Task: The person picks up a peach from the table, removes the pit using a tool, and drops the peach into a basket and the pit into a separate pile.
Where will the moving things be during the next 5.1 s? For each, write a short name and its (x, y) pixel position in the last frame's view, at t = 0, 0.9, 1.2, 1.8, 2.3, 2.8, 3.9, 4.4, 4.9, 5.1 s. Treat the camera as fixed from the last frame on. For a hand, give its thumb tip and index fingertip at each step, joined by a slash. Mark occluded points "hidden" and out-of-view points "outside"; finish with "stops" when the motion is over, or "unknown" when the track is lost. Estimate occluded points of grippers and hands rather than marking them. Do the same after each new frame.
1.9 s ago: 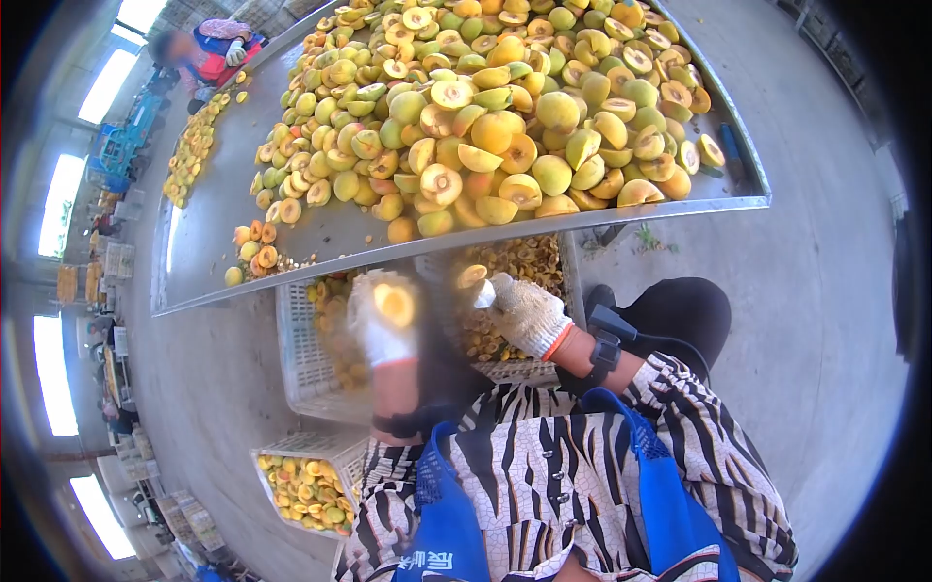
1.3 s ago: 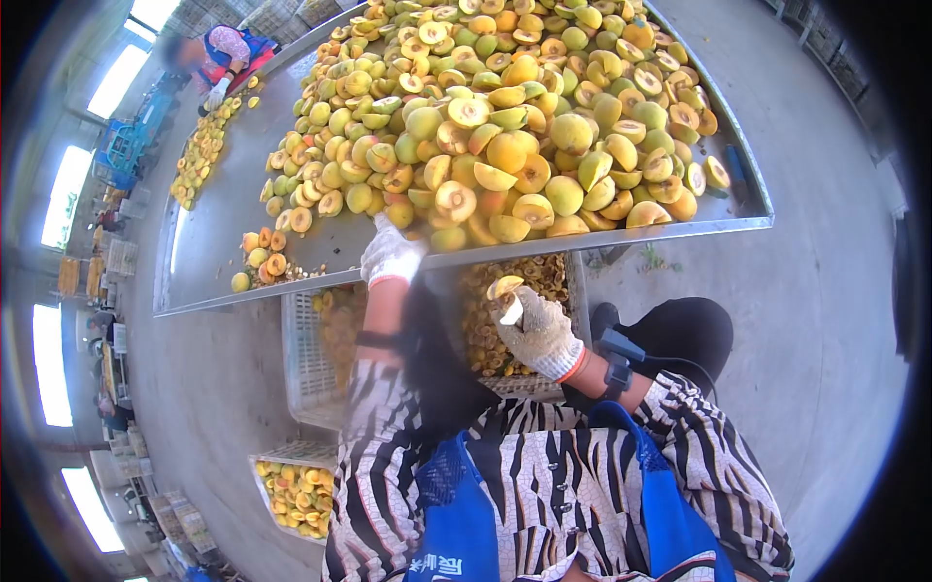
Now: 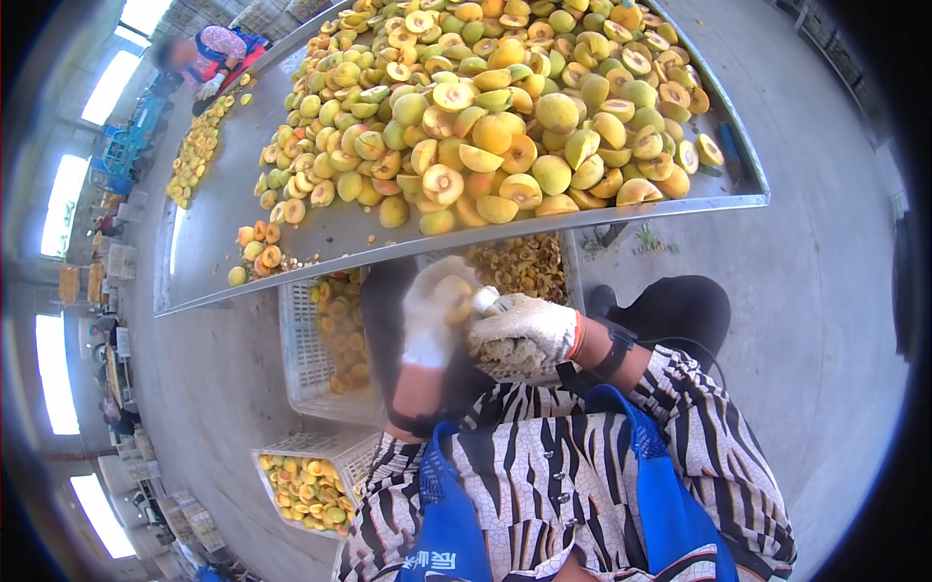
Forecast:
metal pitting tool: (485, 300) (478, 308) (481, 309) (479, 320) (485, 308) (481, 310) (484, 295) (482, 298) (480, 307) (482, 309)
orange-yellow peach half: (456, 298) (462, 290) (459, 287) (460, 299) (403, 298) hidden hidden hidden hidden hidden
yellow peach half: (393, 212) (393, 212) (393, 212) (393, 212) (393, 212) (389, 206) (465, 282) stops
left hand: (445, 275)/(456, 267) (420, 261)/(457, 267) (423, 260)/(461, 264) (433, 263)/(467, 273) (366, 270)/(397, 275) (395, 211)/(352, 196) (433, 251)/(461, 255) (434, 253)/(468, 256) (431, 252)/(472, 267) (438, 252)/(475, 270)
right hand: (482, 329)/(475, 336) (487, 329)/(485, 312) (474, 331)/(468, 329) (476, 352)/(476, 356) (482, 341)/(486, 335) (490, 326)/(495, 328) (486, 313)/(488, 304) (486, 315)/(481, 297) (488, 328)/(481, 314) (481, 331)/(473, 323)

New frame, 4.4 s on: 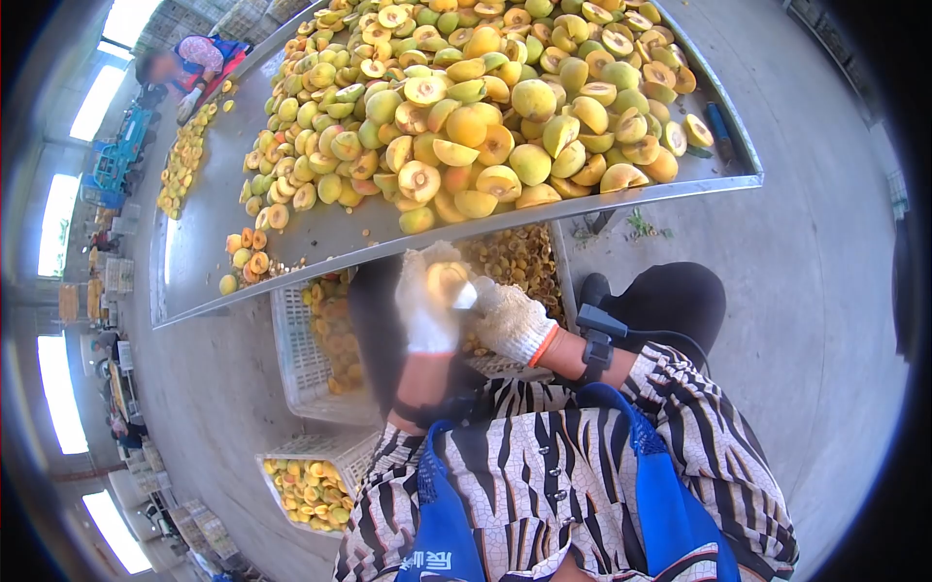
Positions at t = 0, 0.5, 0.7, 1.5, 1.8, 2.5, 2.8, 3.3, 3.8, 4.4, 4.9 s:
metal pitting tool: (465, 295) (462, 305) (465, 307) (468, 317) (460, 312) (447, 333) (458, 314) (467, 295) (474, 294) (421, 302) (430, 325)
yellow peach half: (446, 281) (443, 287) (446, 287) (446, 299) (435, 287) (403, 300) (309, 312) hidden hidden hidden hidden
peach pit with flesh: hidden hidden hidden hidden hidden (430, 320) (442, 306) (453, 274) hidden hidden hidden
yellow-green peach half: (417, 220) (417, 220) (417, 220) (417, 220) (417, 220) (417, 220) (417, 220) (417, 214) (361, 250) (406, 289) (422, 299)
left hand: (409, 254)/(446, 254) (407, 253)/(450, 265) (414, 252)/(455, 268) (441, 266)/(463, 280) (401, 252)/(435, 260) (382, 257)/(405, 270) (286, 288)/(309, 284) (423, 223)/(385, 205) (320, 254)/(338, 230) (364, 267)/(384, 254) (374, 270)/(409, 279)
right hand: (469, 313)/(463, 295) (471, 326)/(465, 312) (465, 330)/(456, 322) (469, 356)/(471, 352) (460, 337)/(460, 335) (445, 354)/(451, 340) (458, 332)/(469, 322) (460, 314)/(476, 297) (463, 310)/(481, 302) (431, 321)/(436, 312) (430, 343)/(432, 331)

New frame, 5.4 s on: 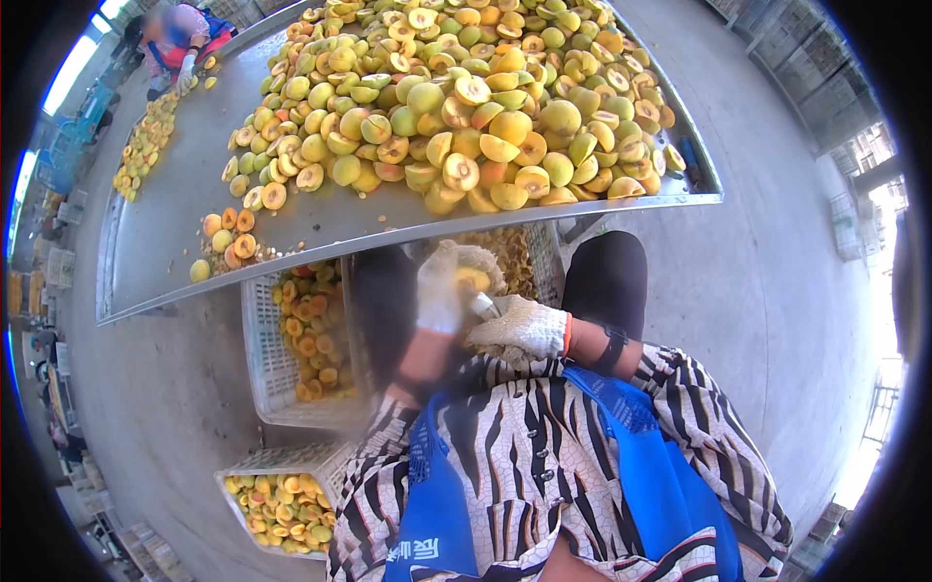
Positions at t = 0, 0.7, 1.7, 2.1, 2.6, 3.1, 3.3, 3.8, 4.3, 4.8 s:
metal pitting tool: (484, 306) (494, 316) (506, 272) (457, 262) (463, 284) (476, 296) (478, 288) (477, 289) (474, 297) (471, 300)
yellow-green peach half: (472, 279) (479, 299) hidden hidden hidden hidden hidden hidden hidden hidden
yellow-green peach half: (345, 170) (345, 170) (340, 169) (405, 245) (442, 266) (458, 277) stops
left hand: (454, 250)/(477, 259) (481, 272)/(492, 269) (353, 162)/(337, 160) (366, 221)/(397, 219) (411, 236)/(439, 240) (426, 240)/(459, 258) (431, 243)/(460, 250) (422, 243)/(459, 250) (439, 236)/(470, 256) (429, 239)/(467, 256)
right hand: (475, 335)/(479, 339) (500, 343)/(497, 344) (492, 293)/(497, 292) (449, 285)/(460, 268) (472, 303)/(476, 294) (492, 310)/(489, 302) (489, 307)/(484, 298) (476, 323)/(468, 319) (471, 322)/(473, 321) (478, 328)/(487, 336)

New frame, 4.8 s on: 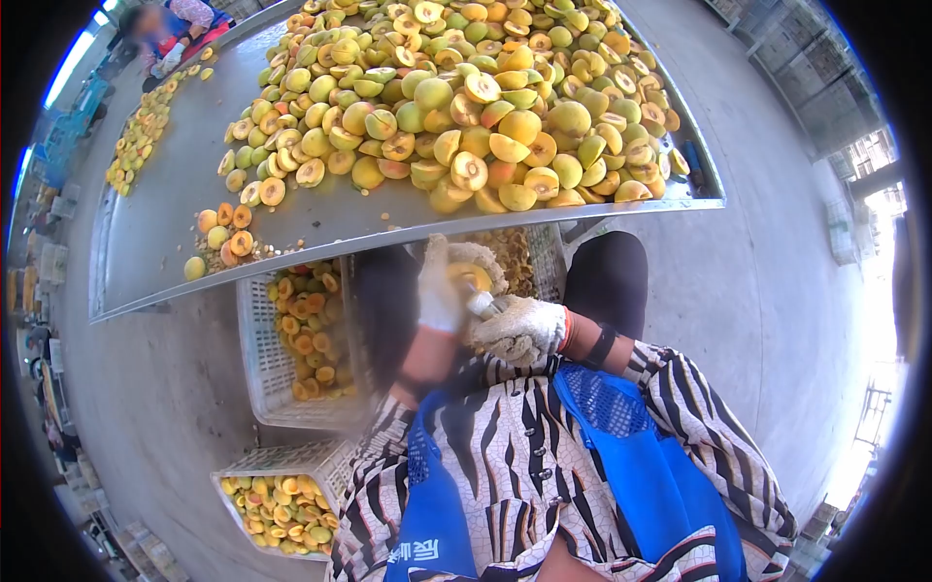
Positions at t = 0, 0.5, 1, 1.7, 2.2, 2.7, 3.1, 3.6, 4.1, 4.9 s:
metal pitting tool: (482, 304) (500, 272) (517, 267) (486, 278) (476, 293) (503, 295) (497, 295) (487, 307) (489, 307) (500, 306)
yellow peach half: (367, 172) (367, 172) (366, 164) (389, 254) (458, 277) (486, 281) (481, 270) (482, 282) (485, 279) hidden
left hand: (438, 240)/(475, 258) (294, 252)/(290, 248) (384, 175)/(356, 140) (351, 229)/(389, 223) (425, 242)/(460, 249) (476, 258)/(481, 248) (456, 240)/(476, 244) (479, 252)/(492, 258) (478, 249)/(482, 246) (292, 257)/(278, 251)
right hand: (489, 333)/(497, 341) (484, 301)/(495, 304) (503, 289)/(500, 295) (468, 307)/(478, 299) (498, 309)/(500, 294) (509, 314)/(515, 298) (492, 320)/(480, 304) (487, 332)/(489, 336) (478, 332)/(483, 333) (509, 321)/(510, 315)

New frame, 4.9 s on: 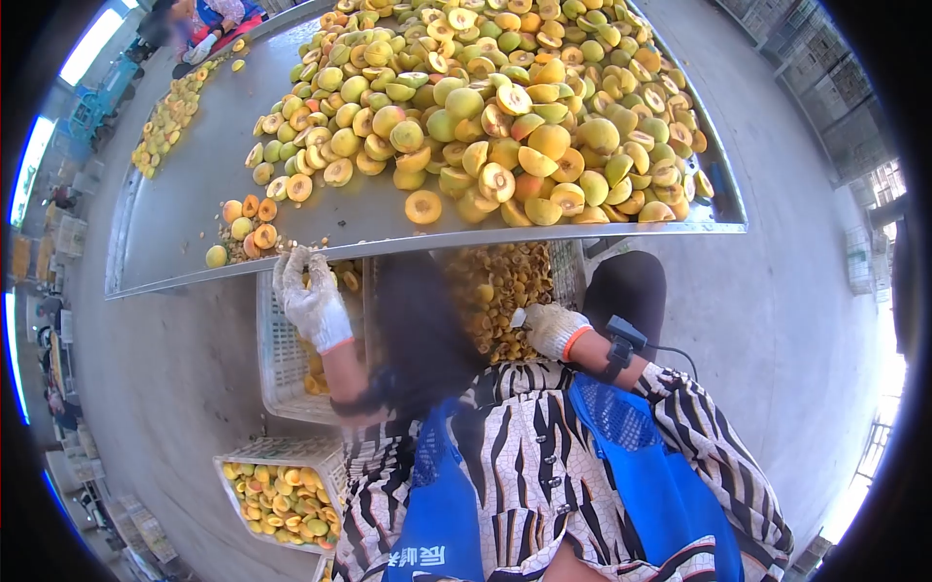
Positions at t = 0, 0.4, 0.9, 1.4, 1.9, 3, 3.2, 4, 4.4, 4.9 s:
metal pitting tool: (518, 319) (512, 306) (518, 277) (515, 302) (520, 321) (536, 296) (530, 283) (545, 252) (497, 253) (470, 243)
orange-yellow peach half: (422, 207) (430, 201) (476, 252) (499, 286) (513, 295) hidden hidden hidden hidden hidden
blushed yellow peach half: hidden hidden hidden hidden hidden hidden hidden (419, 176) (477, 258) (432, 280)
yellow peach half: hidden hidden hidden hidden hidden hidden hidden hidden (493, 260) (464, 233)
left hand: (316, 255)/(302, 248) (439, 207)/(419, 188) (459, 232)/(477, 228) (490, 253)/(509, 259) (498, 257)/(525, 273) (350, 250)/(338, 241) (353, 208)/(330, 194) (394, 164)/(406, 160) (454, 240)/(474, 237) (405, 258)/(442, 264)
right hand: (526, 334)/(528, 328) (513, 321)/(517, 314) (506, 295)/(524, 284) (516, 324)/(519, 294) (505, 350)/(502, 339) (520, 317)/(526, 313) (512, 302)/(520, 300) (516, 266)/(520, 257) (467, 291)/(481, 244) (455, 268)/(452, 213)

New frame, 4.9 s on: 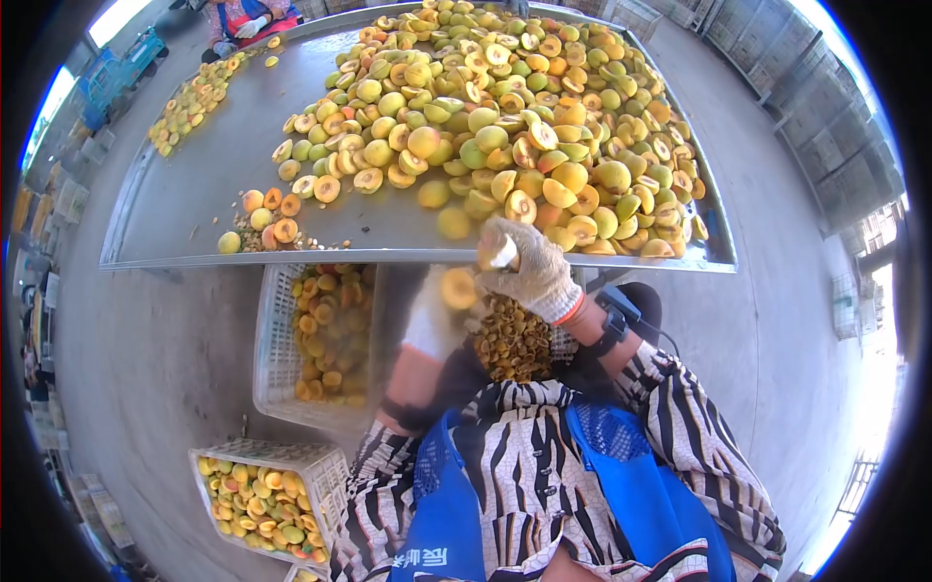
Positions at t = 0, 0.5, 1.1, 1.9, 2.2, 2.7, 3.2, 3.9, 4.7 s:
metal pitting tool: (504, 255) (481, 302) (499, 318) (525, 330) (541, 327) (533, 306) (552, 311) (525, 307) (526, 320)
blushed yellow peach half: (459, 288) (449, 287) (484, 295) (506, 310) (485, 292) hidden hidden hidden hidden
yellow peach half: (488, 250) (466, 232) (466, 232) (466, 232) (466, 232) (466, 232) (454, 219) (509, 288) (524, 295)
left hand: (435, 264)/(470, 274) (423, 262)/(449, 262) (464, 267)/(488, 277) (499, 275)/(516, 295) (476, 260)/(495, 275) (452, 232)/(432, 211) (455, 207)/(447, 204) (497, 264)/(507, 258) (510, 264)/(521, 272)
right hand: (488, 276)/(491, 226) (484, 318)/(490, 309) (504, 337)/(503, 323) (536, 366)/(536, 364) (545, 363)/(539, 360) (519, 325)/(526, 326) (534, 326)/(542, 328) (517, 325)/(529, 311) (519, 341)/(513, 327)

